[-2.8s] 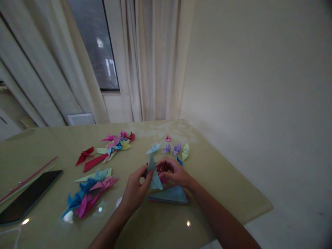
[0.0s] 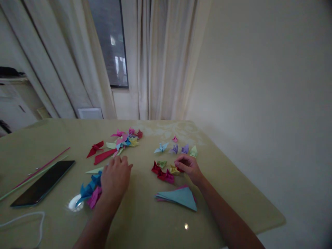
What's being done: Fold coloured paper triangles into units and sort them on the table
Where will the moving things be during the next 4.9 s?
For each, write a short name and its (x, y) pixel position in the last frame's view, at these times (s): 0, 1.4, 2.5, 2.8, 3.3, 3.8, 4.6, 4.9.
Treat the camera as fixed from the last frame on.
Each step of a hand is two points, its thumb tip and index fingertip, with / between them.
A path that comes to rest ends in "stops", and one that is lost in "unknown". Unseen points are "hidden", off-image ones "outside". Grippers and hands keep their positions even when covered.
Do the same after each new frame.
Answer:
light pink paper crane: hidden (135, 153) (163, 140) (174, 133) (176, 143) stops
light blue paper crane: (110, 169) (110, 169) hidden hidden (130, 157) (140, 157) (167, 134) (170, 135)
light green folded paper triangle: (95, 171) (95, 171) (95, 171) (95, 171) (95, 171) (95, 171) (122, 166) (132, 166)
left hand: (131, 164)/(128, 164) (138, 155)/(137, 150) (121, 163)/(119, 156) (121, 165)/(122, 159) (135, 156)/(129, 150) (144, 158)/(138, 148) (117, 166)/(117, 160) (124, 166)/(128, 160)
right hand: (175, 163)/(177, 164) (176, 162)/(178, 163) (162, 139)/(163, 140) (177, 133)/(176, 134) (181, 139)/(181, 140) (168, 138)/(165, 136) (169, 135)/(168, 136) (172, 137)/(171, 137)

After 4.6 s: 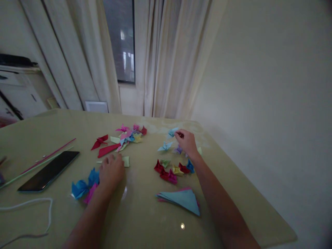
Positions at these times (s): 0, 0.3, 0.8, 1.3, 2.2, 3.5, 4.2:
light blue paper crane: (173, 133) (175, 134) (174, 143) stops
light green folded paper triangle: (124, 161) (134, 163) (135, 162) (137, 161) (146, 152) (180, 192) (181, 200)
left hand: (120, 161)/(120, 155) (126, 161)/(131, 156) (127, 163)/(127, 157) (130, 160)/(130, 160) (140, 155)/(141, 152) (129, 155)/(129, 151) (130, 155)/(131, 150)
right hand: (175, 134)/(173, 135) (177, 137)/(176, 136) (179, 140)/(177, 141) (165, 141)/(163, 140) (152, 159)/(145, 149) (189, 187)/(192, 191) (188, 195)/(190, 198)

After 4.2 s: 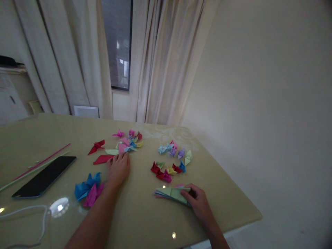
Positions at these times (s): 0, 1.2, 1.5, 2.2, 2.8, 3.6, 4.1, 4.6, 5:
light green paper pinwheel: hidden (124, 149) (127, 151) (134, 155) (129, 159) (141, 155) (173, 120) (166, 137) (166, 137)
pink folded paper triangle: (122, 147) hidden hidden (126, 154) (120, 157) (119, 155) (117, 156) (125, 154) (119, 151)
left hand: (127, 158)/(128, 154) (128, 160)/(132, 155) (130, 159)/(136, 154) (135, 163)/(139, 156) (134, 163)/(134, 161) (137, 150)/(135, 148) (123, 164)/(121, 158) (119, 163)/(124, 158) (119, 152)/(118, 149)
right hand: (181, 190)/(182, 194) (184, 181)/(183, 182) (154, 161)/(152, 157) (156, 151)/(153, 152) (158, 156)/(155, 158) (146, 157)/(146, 149) (172, 124)/(173, 124) (139, 151)/(142, 150) (140, 151)/(140, 151)

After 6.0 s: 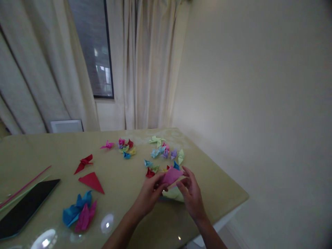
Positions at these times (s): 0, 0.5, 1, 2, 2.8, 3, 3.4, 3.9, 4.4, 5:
light green folded paper triangle: (175, 194) (175, 194) (175, 194) (175, 194) (175, 194) (175, 190) (176, 192) (173, 178) (174, 199) (172, 194)
pink folded paper triangle: (171, 177) (178, 184) (181, 184) (174, 190) (192, 180) (193, 179) (195, 179) (197, 179) (197, 179) (179, 186)
pink folded paper triangle: (174, 174) (179, 181) (182, 182) hidden hidden hidden hidden hidden hidden hidden
left hand: (168, 184)/(169, 173) (167, 183)/(169, 184) (169, 189)/(174, 178) (164, 194)/(166, 186) (164, 198)/(167, 191) (165, 194)/(167, 193) (164, 196)/(167, 191) (163, 178)/(163, 184) (162, 182)/(164, 186) (159, 179)/(162, 174)
right hand: (178, 181)/(180, 171) (186, 183)/(186, 183) (188, 184)/(186, 183) (180, 185)/(179, 185) (204, 182)/(202, 179) (205, 182)/(203, 180) (206, 182)/(203, 180) (207, 183)/(206, 180) (207, 182)/(205, 180) (190, 182)/(189, 181)

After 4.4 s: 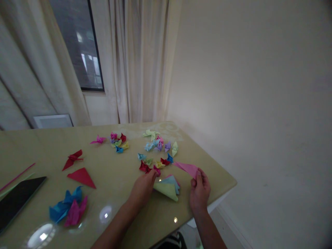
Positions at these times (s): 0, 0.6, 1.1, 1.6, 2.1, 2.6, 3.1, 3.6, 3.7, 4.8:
light green folded paper triangle: (167, 189) (164, 184) (166, 180) (167, 176) stops
pink folded paper triangle: (189, 169) (170, 177) (169, 180) (167, 182) (164, 183) stops
blue paper crane: (73, 196) (73, 196) (73, 196) (73, 196) (73, 196) (73, 196) (94, 176) (108, 161) (109, 162) (131, 159)
magenta paper crane: (76, 212) (76, 212) (76, 212) (76, 212) (76, 212) (76, 212) (95, 185) (107, 168) (106, 168) (104, 167)
left hand: (155, 174)/(157, 177) (152, 170)/(156, 166) (162, 183)/(165, 173) (160, 189)/(161, 177) (162, 187)/(163, 179) (147, 186)/(147, 176) (100, 186)/(87, 175) (114, 165)/(105, 157) (112, 166)/(107, 159) (124, 171)/(129, 165)
right hand: (198, 172)/(197, 169) (183, 172)/(182, 171) (176, 174)/(175, 173) (174, 173)/(173, 170) (167, 178)/(166, 176) (163, 183)/(163, 176) (162, 185)/(161, 174) (169, 177)/(167, 170) (159, 168)/(158, 162) (134, 164)/(135, 163)

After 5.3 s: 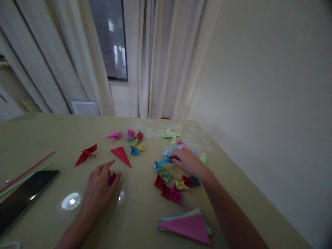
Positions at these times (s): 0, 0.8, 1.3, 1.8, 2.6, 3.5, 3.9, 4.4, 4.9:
blue paper crane: (86, 202) (122, 174) (144, 187) (161, 152) (156, 155) stops
magenta paper crane: (112, 178) (133, 174) (133, 174) (136, 175) (140, 179) (145, 179) (147, 176) (175, 158) (169, 161)
red folded paper triangle: (121, 155) (121, 155) (121, 155) (121, 155) (121, 155) (121, 155) (121, 155) (128, 162) (127, 163)
left hand: (119, 172)/(113, 162) (126, 174)/(127, 170) (139, 187)/(136, 175) (133, 178)/(133, 175) (137, 180)/(138, 181) (140, 181)/(142, 181) (140, 180)/(142, 177) (132, 178)/(131, 173) (117, 175)/(121, 171)
right hand: (172, 160)/(170, 163) (179, 161)/(176, 162) (144, 187)/(144, 185) (164, 151)/(162, 151) (168, 159)/(166, 155) (153, 169)/(150, 168) (152, 176)/(144, 170) (177, 158)/(175, 158) (168, 158)/(169, 160)

